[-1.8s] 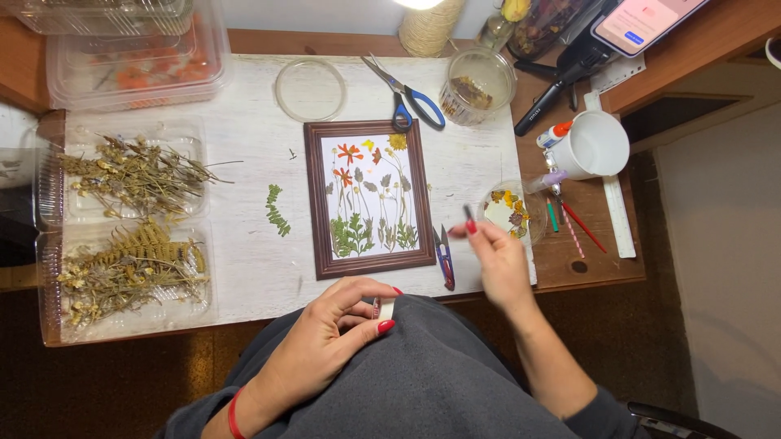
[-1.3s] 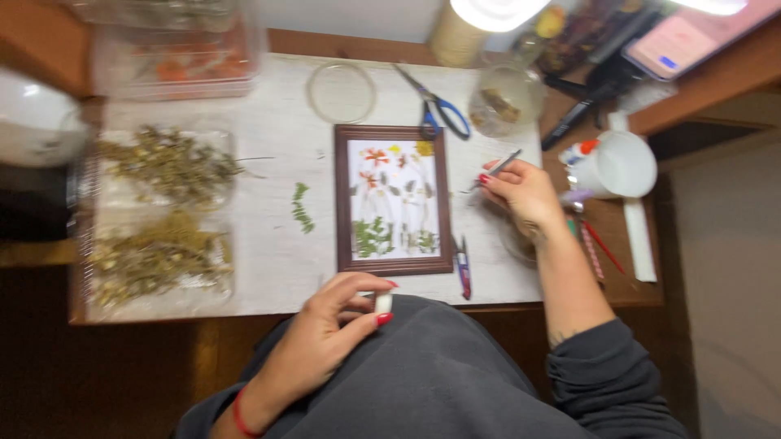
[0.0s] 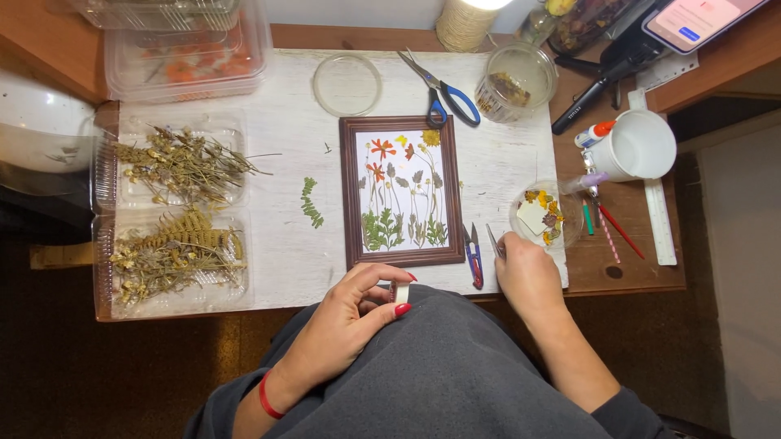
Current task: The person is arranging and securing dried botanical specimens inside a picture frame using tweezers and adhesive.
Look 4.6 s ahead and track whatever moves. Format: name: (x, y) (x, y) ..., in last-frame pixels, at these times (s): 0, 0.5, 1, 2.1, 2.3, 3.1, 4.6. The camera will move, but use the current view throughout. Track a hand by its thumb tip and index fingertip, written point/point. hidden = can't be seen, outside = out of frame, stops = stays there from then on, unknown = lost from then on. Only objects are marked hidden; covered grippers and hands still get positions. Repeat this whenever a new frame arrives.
purple and red thread snips: (473, 257) (475, 250) (489, 260) (425, 275) (425, 280) (420, 281) (419, 281)
left hand: (404, 307)/(413, 282) (403, 308)/(412, 283) (400, 301)/(408, 276) (397, 299)/(405, 274) (399, 303)/(408, 276) (400, 306)/(411, 278) (394, 303)/(402, 270)
right hand: (499, 259)/(504, 249) (474, 268)/(489, 257) (499, 278)/(500, 263) (433, 289)/(432, 266) (429, 287)/(434, 274) (416, 288)/(422, 273) (409, 289)/(421, 269)

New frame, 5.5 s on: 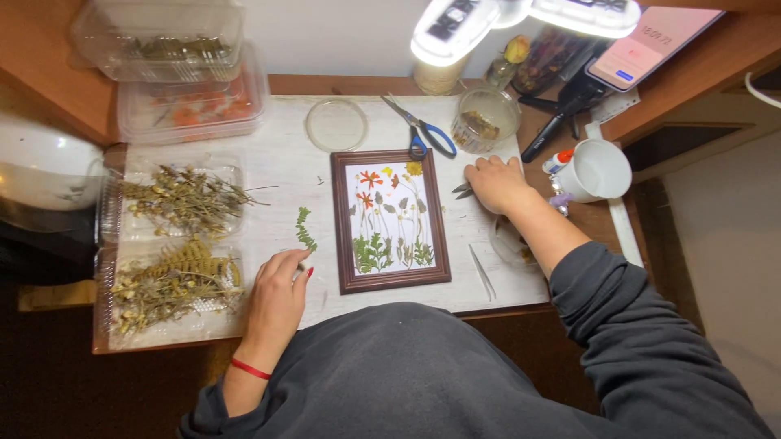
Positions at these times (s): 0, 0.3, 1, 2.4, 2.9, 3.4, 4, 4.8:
metal tweezers: (482, 272) (482, 272) (482, 272) (482, 272) (482, 272) (474, 264) (482, 249) (478, 228)
left hand: (305, 272)/(306, 250) (310, 262)/(329, 244) (346, 275)/(361, 244) (236, 269)/(263, 235) (242, 268)/(288, 237) (260, 255)/(324, 232) (312, 256)/(357, 238) (326, 248)/(408, 243)
right hand: (479, 183)/(473, 177) (478, 179)/(473, 172) (378, 247)/(356, 256) (329, 256)/(332, 252) (338, 250)/(336, 248) (472, 278)/(481, 269) (484, 269)/(489, 269) (471, 234)/(464, 224)

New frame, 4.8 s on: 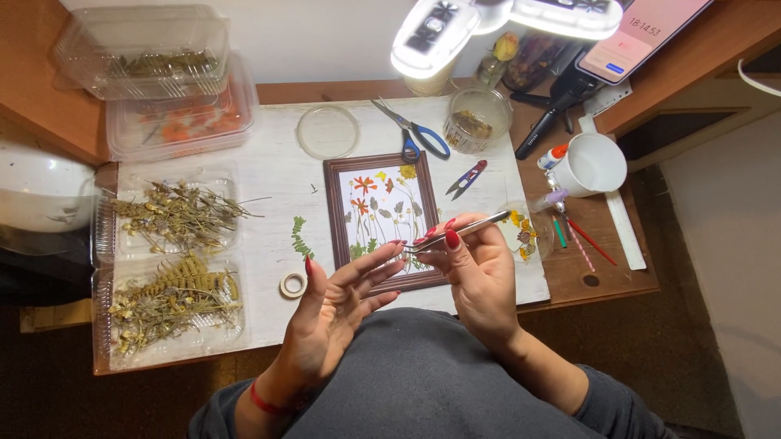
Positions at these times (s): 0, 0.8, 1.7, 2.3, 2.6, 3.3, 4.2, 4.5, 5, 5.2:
metal tweezers: (459, 232) (459, 240) (461, 236) (459, 239) (462, 228) (444, 230) (443, 228) (445, 225) (454, 190) (453, 190)
left hand: (304, 261)/(392, 250) (309, 262)/(392, 253) (320, 262)/(394, 252) (328, 264)/(388, 247) (328, 265)/(388, 246) (329, 264)/(388, 249) (344, 267)/(384, 238) (350, 273)/(381, 235) (372, 239)/(362, 229) (381, 233)/(368, 217)
right hand: (455, 238)/(447, 228) (444, 249)/(445, 240) (448, 243)/(447, 235) (441, 248)/(441, 242) (446, 236)/(444, 229) (436, 235)/(432, 234) (420, 241)/(425, 230) (421, 239)/(425, 232) (439, 200)/(445, 193) (438, 201)/(443, 194)

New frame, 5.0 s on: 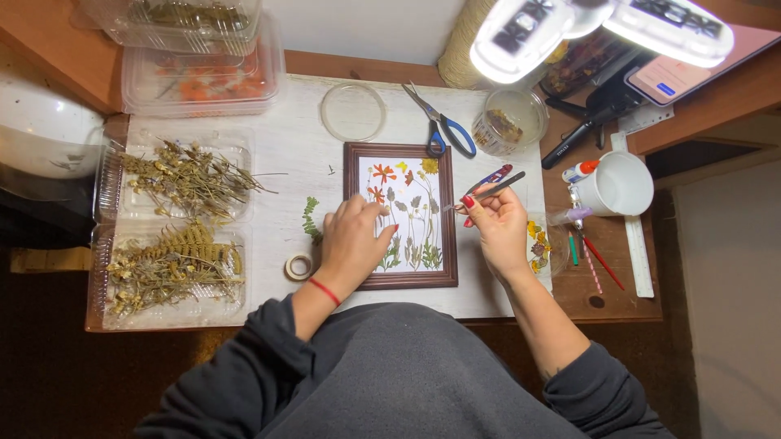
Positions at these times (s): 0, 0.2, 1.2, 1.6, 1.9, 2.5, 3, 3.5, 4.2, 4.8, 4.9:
metal tweezers: (488, 191) (485, 191) (470, 189) (462, 183) (447, 175) (416, 164) (400, 168) (394, 173) (400, 181) stops
left hand: (393, 229)/(384, 216) (402, 224)/(391, 204) (406, 226)/(396, 200) (401, 225)/(395, 204) stops
right hand: (470, 200)/(476, 192) (467, 200)/(473, 193) (454, 198)/(459, 190) (446, 194)/(451, 186) (434, 190)/(437, 181) (414, 183)/(412, 173) (405, 186)/(408, 175) (404, 187)/(401, 177) (404, 195)/(405, 184) (407, 194)/(415, 186) (407, 195)/(414, 186)

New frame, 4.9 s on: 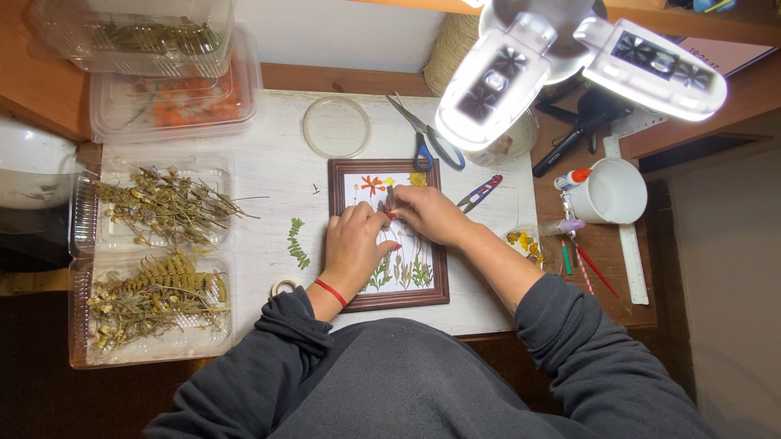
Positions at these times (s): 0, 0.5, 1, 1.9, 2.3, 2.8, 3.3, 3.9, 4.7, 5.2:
left hand: (395, 248)/(387, 225) (395, 249)/(383, 225) (393, 249)/(381, 219) (404, 254)/(386, 226) (405, 256)/(382, 233) (408, 253)/(387, 228) (402, 256)/(383, 234) (399, 259)/(383, 234) (403, 263)/(379, 232) (407, 264)/(377, 234)

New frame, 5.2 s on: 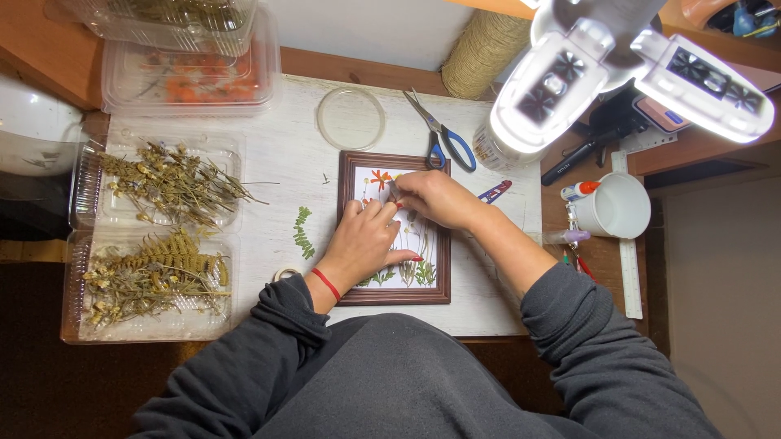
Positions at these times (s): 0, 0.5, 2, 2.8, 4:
metal tweezers: (394, 193) (401, 194) (427, 208) (432, 209) (437, 213)
left hand: (416, 260)/(388, 228) (414, 261)/(390, 230) (384, 293)/(371, 270) (391, 302)/(386, 265) (395, 303)/(389, 266)
right hand: (401, 205)/(403, 196) (404, 209)/(408, 199) (414, 221)/(419, 218) (415, 221)/(418, 216) (419, 221)/(423, 218)

